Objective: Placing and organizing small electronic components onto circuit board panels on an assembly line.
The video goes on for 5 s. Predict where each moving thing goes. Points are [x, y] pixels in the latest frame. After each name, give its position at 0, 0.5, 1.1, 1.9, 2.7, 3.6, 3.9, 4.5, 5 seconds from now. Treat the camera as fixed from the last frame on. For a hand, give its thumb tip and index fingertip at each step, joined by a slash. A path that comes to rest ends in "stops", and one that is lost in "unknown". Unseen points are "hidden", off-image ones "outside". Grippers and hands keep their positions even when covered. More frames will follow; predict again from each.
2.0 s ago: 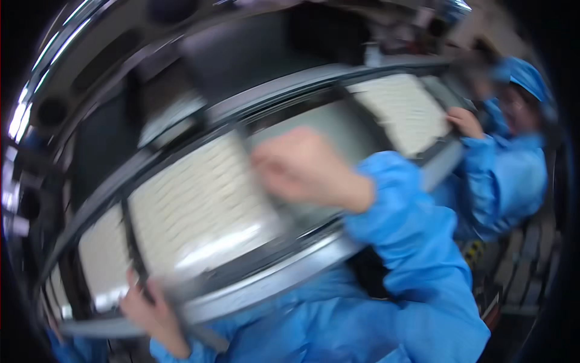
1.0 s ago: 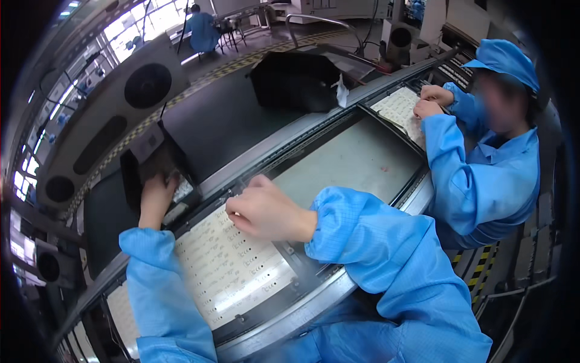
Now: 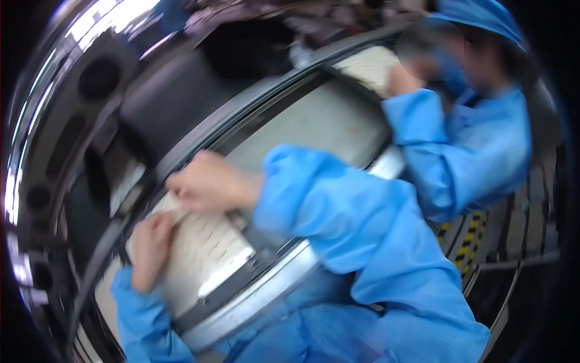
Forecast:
small white connector: hidden hidden [187, 213] [181, 171] [174, 160] [176, 156] [180, 161] [191, 163] [195, 168]
small white connector: hidden hidden [166, 247] [166, 247] [166, 247] [166, 247] [161, 243] [151, 236] [143, 232]
left hand: [163, 209]/[166, 222] [185, 238]/[177, 215] [162, 234]/[161, 222] [142, 227]/[141, 223] [144, 222]/[145, 220] [153, 230]/[150, 224] [170, 242]/[165, 237] [151, 239]/[148, 235] [143, 233]/[142, 226]
right hand: [182, 198]/[182, 193] [190, 205]/[184, 202] [189, 210]/[183, 207] [183, 172]/[178, 167] [175, 162]/[175, 158] [175, 159]/[175, 155] [181, 163]/[179, 161] [192, 163]/[189, 159] [197, 165]/[196, 163]

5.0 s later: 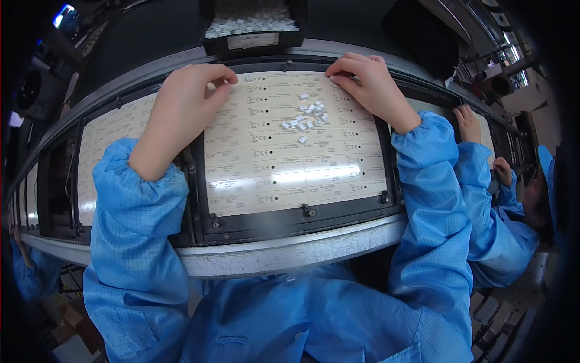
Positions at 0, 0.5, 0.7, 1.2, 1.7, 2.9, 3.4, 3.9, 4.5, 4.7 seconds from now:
small white connector: [233, 84] [238, 79] [244, 85] [247, 84] hidden hidden hidden hidden hidden hidden
small white connector: hidden hidden hidden [325, 93] [340, 84] [345, 81] [343, 84] hidden hidden hidden
small white connector: hidden hidden hidden hidden hidden [254, 85] [266, 90] [262, 84] [257, 91] [254, 93]
left hand: [229, 86]/[230, 79] [229, 85]/[234, 75] [236, 87]/[239, 79] [240, 84]/[242, 80] [262, 85]/[264, 81] [248, 85]/[249, 76] [259, 90]/[261, 86] [256, 86]/[260, 81] [252, 89]/[254, 86] [250, 91]/[251, 89]
right hand: [337, 76]/[334, 74] [339, 73]/[337, 68] [332, 95]/[328, 86] [329, 98]/[326, 91] [341, 90]/[338, 83] [351, 84]/[347, 78] [347, 81]/[344, 78] [345, 79]/[342, 72] [350, 88]/[348, 82] [352, 88]/[356, 83]

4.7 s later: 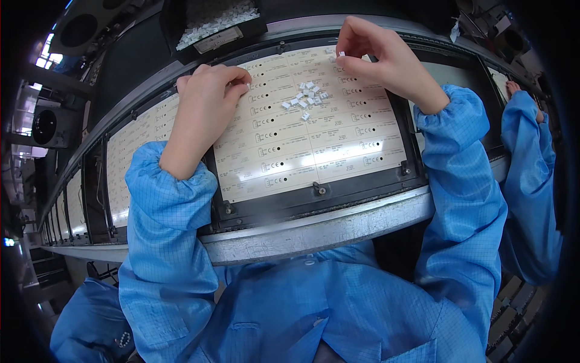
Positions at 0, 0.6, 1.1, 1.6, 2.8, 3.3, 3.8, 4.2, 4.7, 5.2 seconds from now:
small white connector: [285, 104] [285, 104] [289, 99] [266, 72] [252, 93] [252, 99] hidden hidden hidden hidden
small white connector: hidden hidden hidden hidden [323, 91] [335, 70] [344, 69] [347, 74] [346, 76] [345, 79]
small white connector: hidden hidden hidden hidden hidden hidden hidden [297, 85] [299, 88] [262, 77]
left hand: [243, 86]/[245, 83] [245, 87]/[247, 85] [286, 108]/[283, 95] [262, 71]/[266, 65] [245, 94]/[245, 90] [242, 99]/[246, 95] [261, 98]/[264, 89] [299, 87]/[300, 80] [296, 94]/[302, 84] [276, 83]/[279, 77]
right hand: [339, 61]/[343, 55] [332, 66]/[333, 58] [348, 63]/[343, 56] [346, 66]/[346, 61] [324, 92]/[318, 84] [337, 73]/[334, 66] [347, 69]/[339, 62] [352, 75]/[347, 67] unknown

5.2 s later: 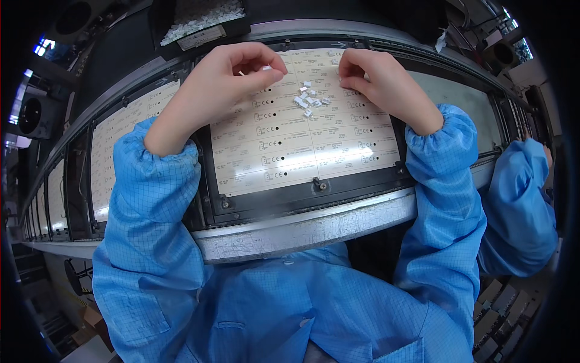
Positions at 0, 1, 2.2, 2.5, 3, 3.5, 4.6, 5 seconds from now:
cream circuit board panel in black carrier: [306, 116] [306, 116] [306, 116] [306, 116] [291, 118] [464, 108] stops
cream circuit board panel in black carrier: [133, 147] [133, 147] [133, 147] [152, 152] [150, 149] [141, 166] stops
small white connector: [268, 69] [257, 104] [252, 104] [252, 104] hidden hidden hidden hidden
small white connector: hidden hidden [344, 76] [358, 72] [188, 120] [140, 135] [178, 90] [188, 79]
left hand: [279, 77]/[281, 72] [248, 105]/[250, 102] [202, 91]/[202, 70] [98, 166]/[80, 161] [80, 166]/[88, 170] [117, 50]/[116, 35] [149, 63]/[148, 71] [147, 145]/[147, 129]
right hand: [344, 80]/[342, 73] [331, 69]/[329, 63] [351, 82]/[343, 71] [365, 78]/[353, 66] [203, 129]/[184, 113] [144, 141]/[142, 130] [177, 111]/[176, 102] [191, 81]/[191, 74]

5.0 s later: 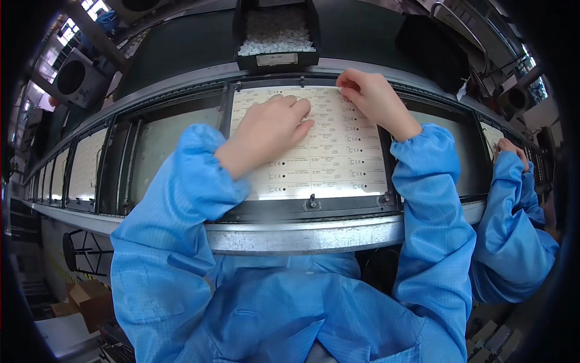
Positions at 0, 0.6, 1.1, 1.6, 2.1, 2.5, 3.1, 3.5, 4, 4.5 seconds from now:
small white connector: hidden [253, 112] [259, 98] [268, 84] [275, 87] [278, 88] [280, 89] [280, 87] [283, 91] hidden
small white connector: hidden hidden [310, 116] [335, 97] [349, 98] [349, 97] [352, 99] [350, 99] [350, 99] hidden
left hand: [309, 125]/[304, 113] [253, 101]/[269, 87] [256, 102]/[258, 97] [265, 87]/[265, 80] [269, 88]/[266, 82] [272, 89]/[273, 83] [275, 89]/[278, 84] [277, 87]/[278, 82] [278, 90]/[279, 85] [283, 114]/[289, 105]
right hand: [344, 90]/[342, 85] [341, 87]/[342, 81] [316, 118]/[310, 111] [337, 99]/[335, 96] [352, 99]/[350, 96] [352, 98]/[351, 96] [354, 100]/[353, 97] [354, 100]/[352, 96] [354, 99]/[350, 95] [329, 112]/[323, 105]

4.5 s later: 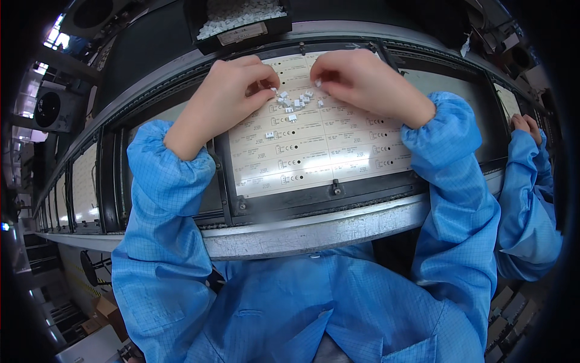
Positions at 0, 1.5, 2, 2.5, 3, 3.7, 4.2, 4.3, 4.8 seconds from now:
small white connector: [274, 90] [274, 70] [282, 73] hidden hidden hidden hidden hidden hidden
small white connector: [321, 103] [332, 98] [347, 75] [372, 72] [378, 75] [374, 70] [377, 78] [378, 79] [378, 85]
small white connector: hidden hidden hidden [288, 87] [281, 71] [286, 79] hidden hidden hidden
small white connector: hidden hidden hidden hidden hidden [300, 98] [304, 99] [301, 94] [286, 83]
left hand: [271, 94]/[276, 82] [270, 70]/[269, 65] [277, 74]/[278, 70] [286, 86]/[290, 81] [278, 73]/[280, 68] [281, 81]/[283, 76] [295, 96]/[297, 89] [294, 95]/[294, 88] [279, 83]/[283, 79]
right hand: [325, 83]/[317, 76] [337, 102]/[335, 93] [353, 80]/[348, 78] [378, 78]/[371, 73] [382, 81]/[376, 75] [379, 74]/[370, 68] [381, 79]/[374, 75] [381, 81]/[375, 77] [382, 84]/[376, 79]

